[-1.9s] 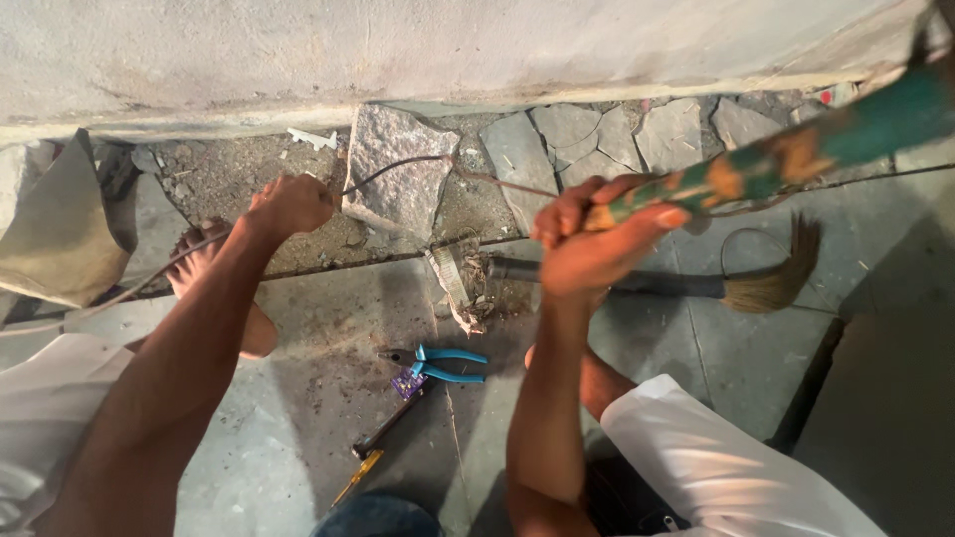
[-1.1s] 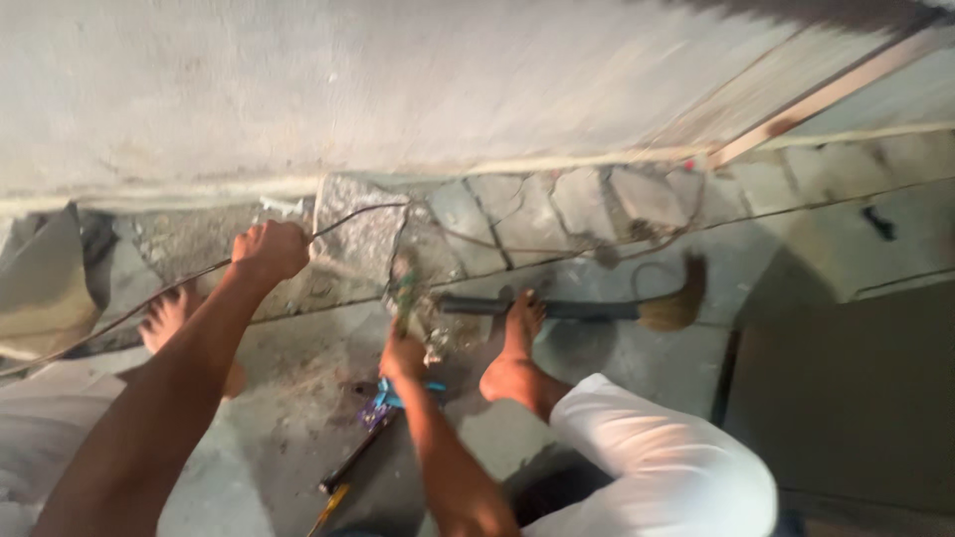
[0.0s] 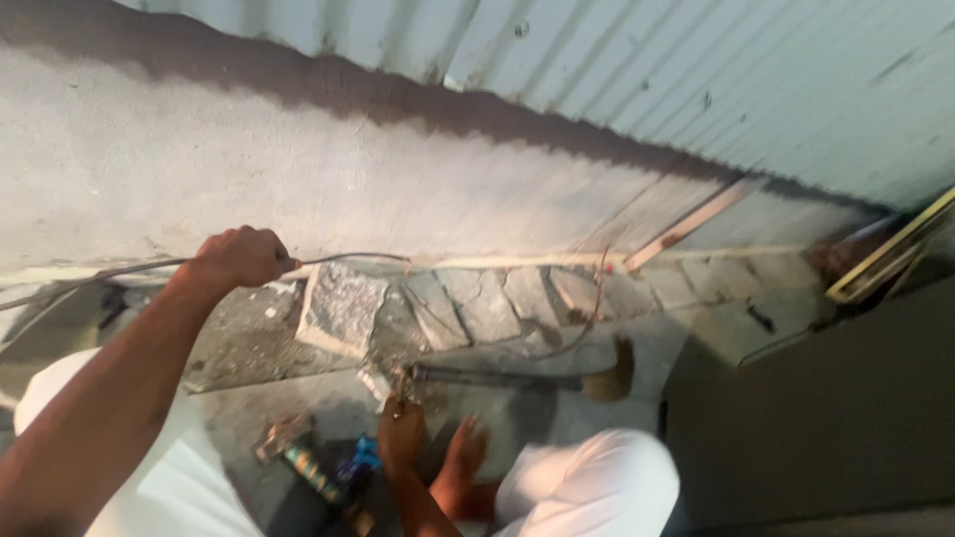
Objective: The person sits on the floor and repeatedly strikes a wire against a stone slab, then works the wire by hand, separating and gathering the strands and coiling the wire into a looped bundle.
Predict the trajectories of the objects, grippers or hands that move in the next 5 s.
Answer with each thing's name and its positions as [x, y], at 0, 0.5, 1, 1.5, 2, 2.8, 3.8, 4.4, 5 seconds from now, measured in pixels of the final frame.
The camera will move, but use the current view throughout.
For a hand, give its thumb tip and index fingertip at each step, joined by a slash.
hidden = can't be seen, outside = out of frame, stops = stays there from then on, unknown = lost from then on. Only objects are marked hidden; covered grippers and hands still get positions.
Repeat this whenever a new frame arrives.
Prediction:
long brown wire: [403, 260] [456, 251] [451, 267] [401, 306] [428, 291] [410, 343] [388, 330] [462, 307] [508, 267]
left hand: [297, 265]/[282, 262] [315, 285]/[313, 285] [277, 292]/[269, 285] [225, 289]/[222, 295] [370, 305]/[369, 271] [361, 340]/[385, 343] [362, 340]/[375, 342] [373, 343]/[403, 341] [118, 248]/[116, 235]
right hand: [389, 390]/[395, 407] [471, 274]/[469, 266] [472, 277]/[451, 295] [406, 319]/[416, 335] [433, 310]/[431, 314] [424, 346]/[430, 342] [396, 314]/[422, 336] [383, 334]/[413, 348] [393, 346]/[420, 365]

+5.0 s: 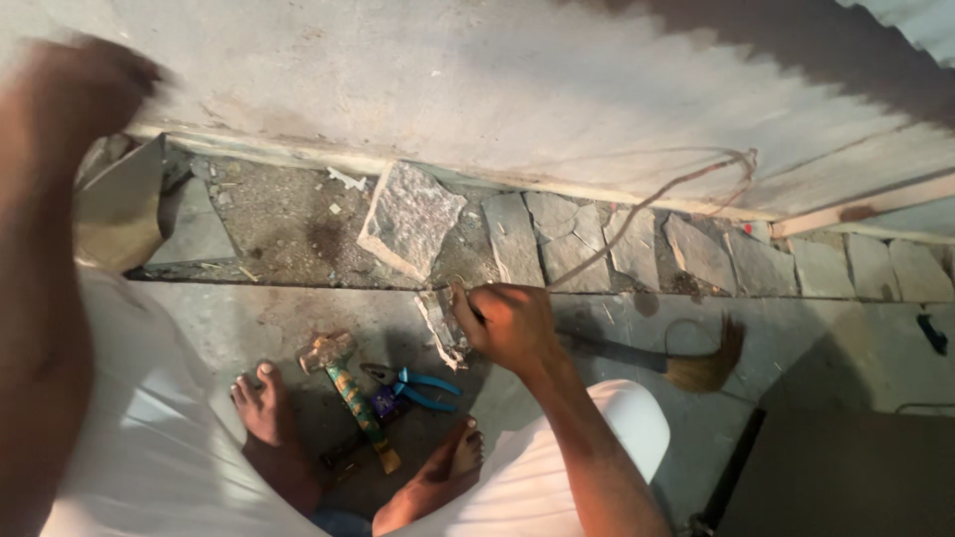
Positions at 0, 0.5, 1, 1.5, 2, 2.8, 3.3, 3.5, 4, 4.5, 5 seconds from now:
long brown wire: [627, 224] [615, 218] [619, 207] [578, 200] [486, 239] [439, 231] [467, 231] [466, 228] [463, 249] [433, 255] [423, 252]
left hand: [171, 106]/[174, 89] [429, 264]/[425, 273] [471, 315]/[490, 319] [468, 304]/[499, 289] [471, 267]/[494, 230] [439, 244]/[466, 213] [456, 247]/[471, 197] [449, 219]/[466, 208] [449, 231]/[463, 197] [429, 260]/[446, 226] [401, 257]/[429, 225]
right hand: [454, 291]/[481, 320] [463, 293]/[467, 285] [582, 240]/[567, 228] [564, 233]/[526, 222] [508, 233]/[472, 243] [477, 245]/[433, 233] [473, 236]/[456, 245] [468, 240]/[450, 249] [477, 249]/[473, 235] [428, 270]/[427, 244] [423, 268]/[422, 234]

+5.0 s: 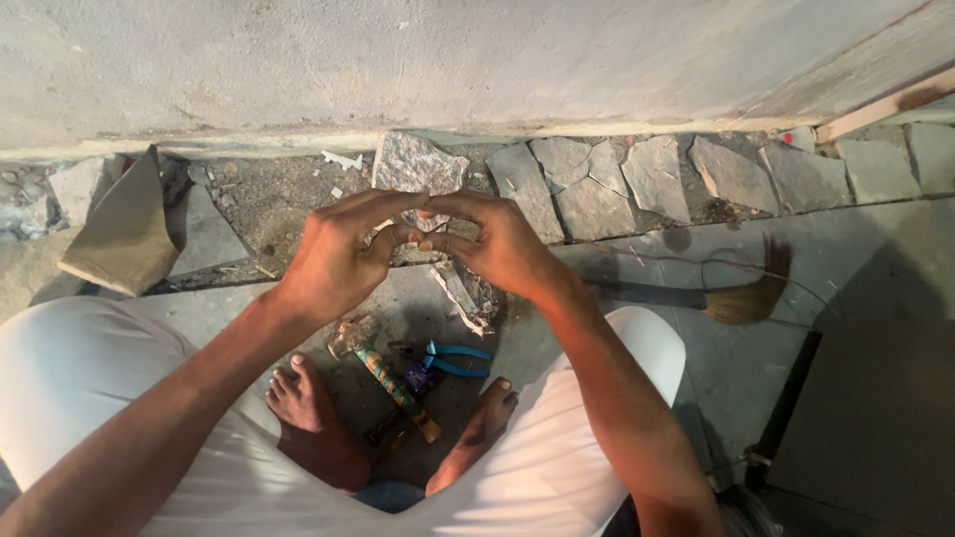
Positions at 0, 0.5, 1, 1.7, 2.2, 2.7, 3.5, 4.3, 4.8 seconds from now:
long brown wire: [425, 224] [416, 220] [421, 216] [425, 233] [410, 237] [429, 191] [408, 187] [426, 196] [431, 205]
left hand: [402, 233]/[424, 195] [396, 223]/[414, 197] [403, 209]/[416, 195] [394, 242]/[414, 206] [395, 259]/[385, 278] [406, 222]/[402, 216] [390, 155]/[404, 158] [433, 204]/[442, 175] [428, 206]/[434, 192]
right hand: [429, 240]/[422, 204] [427, 227]/[425, 203] [426, 213]/[432, 213] [440, 231]/[445, 222] [434, 244]/[420, 226] [463, 193]/[452, 176] [420, 216]/[418, 182] [434, 215]/[428, 185] [435, 225]/[425, 229]

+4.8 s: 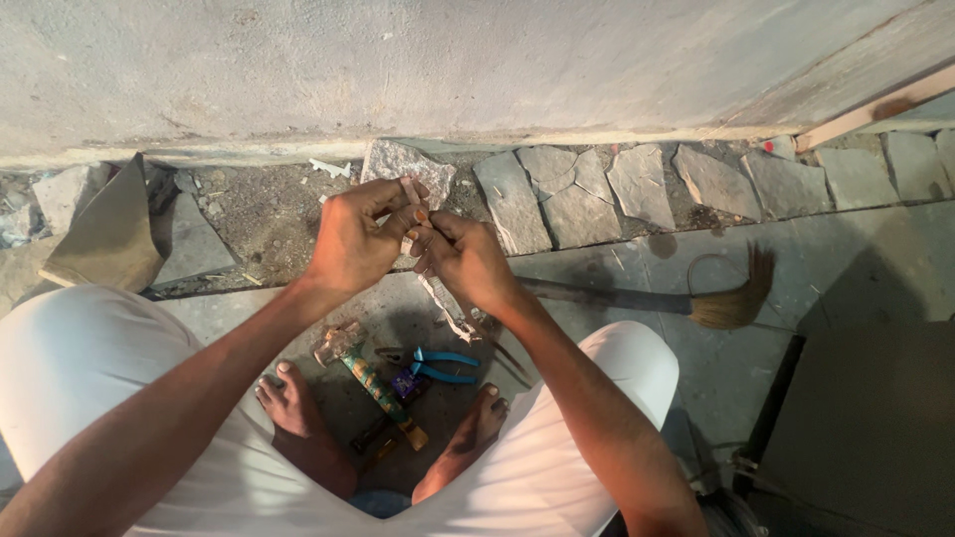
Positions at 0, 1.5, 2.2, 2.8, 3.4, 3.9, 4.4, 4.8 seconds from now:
long brown wire: [416, 212] [426, 186] [406, 197] [396, 205] [392, 196] [424, 224] stops
left hand: [413, 213]/[419, 199] [402, 202]/[398, 200] [390, 161]/[392, 159] [373, 156]/[388, 191] [351, 136]/[390, 170] [407, 189]/[414, 171] [426, 221]/[415, 167] [425, 220]/[424, 179]
right hand: [421, 232]/[411, 236] [438, 196]/[436, 167] [412, 210]/[411, 170] [396, 247]/[405, 220] [394, 231]/[402, 195] [439, 227]/[416, 229] [438, 239]/[422, 231] [435, 238]/[424, 237]

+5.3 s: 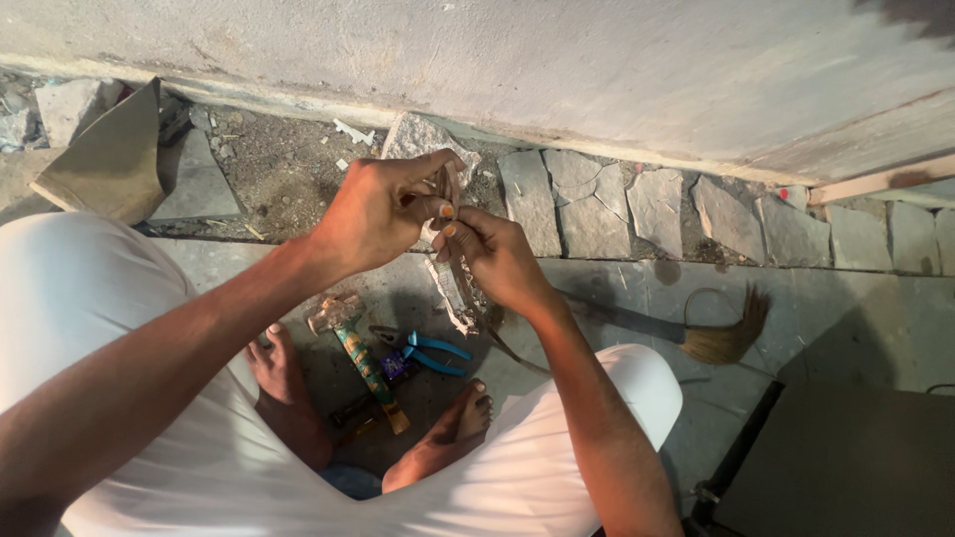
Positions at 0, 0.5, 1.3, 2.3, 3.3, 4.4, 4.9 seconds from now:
long brown wire: [449, 209] [457, 183] [431, 188] [425, 199] [419, 223] [435, 201] [456, 203]
left hand: [436, 206]/[453, 157] [453, 189]/[459, 167] [436, 188]/[431, 181] [395, 212]/[402, 185] [401, 218]/[384, 255] [418, 200]/[406, 240] [440, 194]/[434, 233]
right hand: [450, 229]/[439, 233] [463, 210]/[437, 224] [455, 211]/[419, 223] [428, 220]/[431, 171] [453, 236]/[438, 217] [452, 206]/[440, 202] [475, 201]/[454, 200]

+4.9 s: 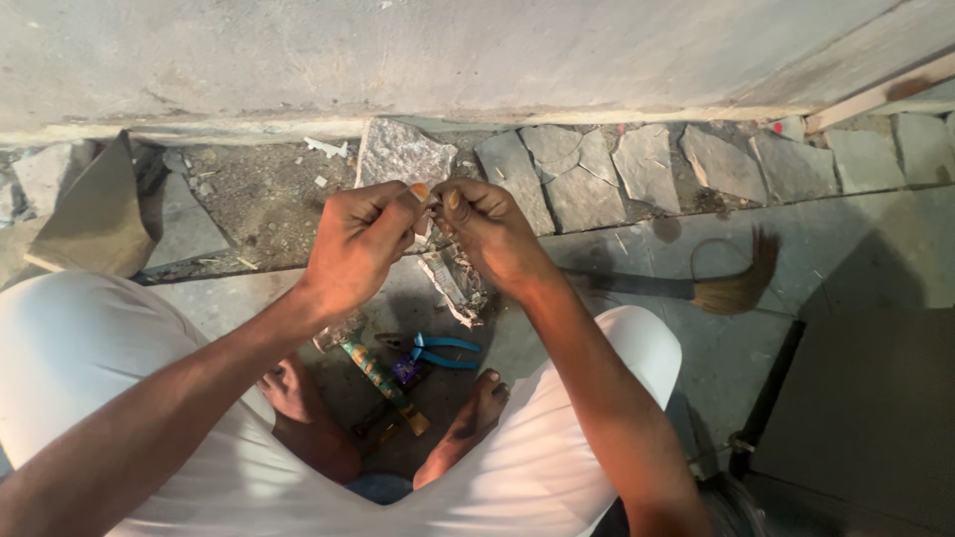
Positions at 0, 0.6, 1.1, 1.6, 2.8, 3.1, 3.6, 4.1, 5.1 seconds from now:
long brown wire: [433, 201] [426, 187] [447, 176] [444, 169] [430, 178] [435, 179] [413, 158] [426, 175] [430, 208]
left hand: [413, 196]/[416, 235] [409, 180]/[412, 192] [443, 164]/[441, 157] [427, 151]/[407, 135] [442, 177]/[441, 168] [438, 189]/[439, 170] [406, 168]/[415, 124] [385, 183]/[369, 204] [416, 215]/[417, 234]
right hand: [452, 196]/[432, 198] [433, 169]/[422, 179] [470, 188]/[454, 148] [482, 201]/[448, 171] [433, 213]/[419, 203] [434, 213]/[424, 205] [427, 193]/[422, 174] [511, 164]/[481, 134] [444, 216]/[439, 199]

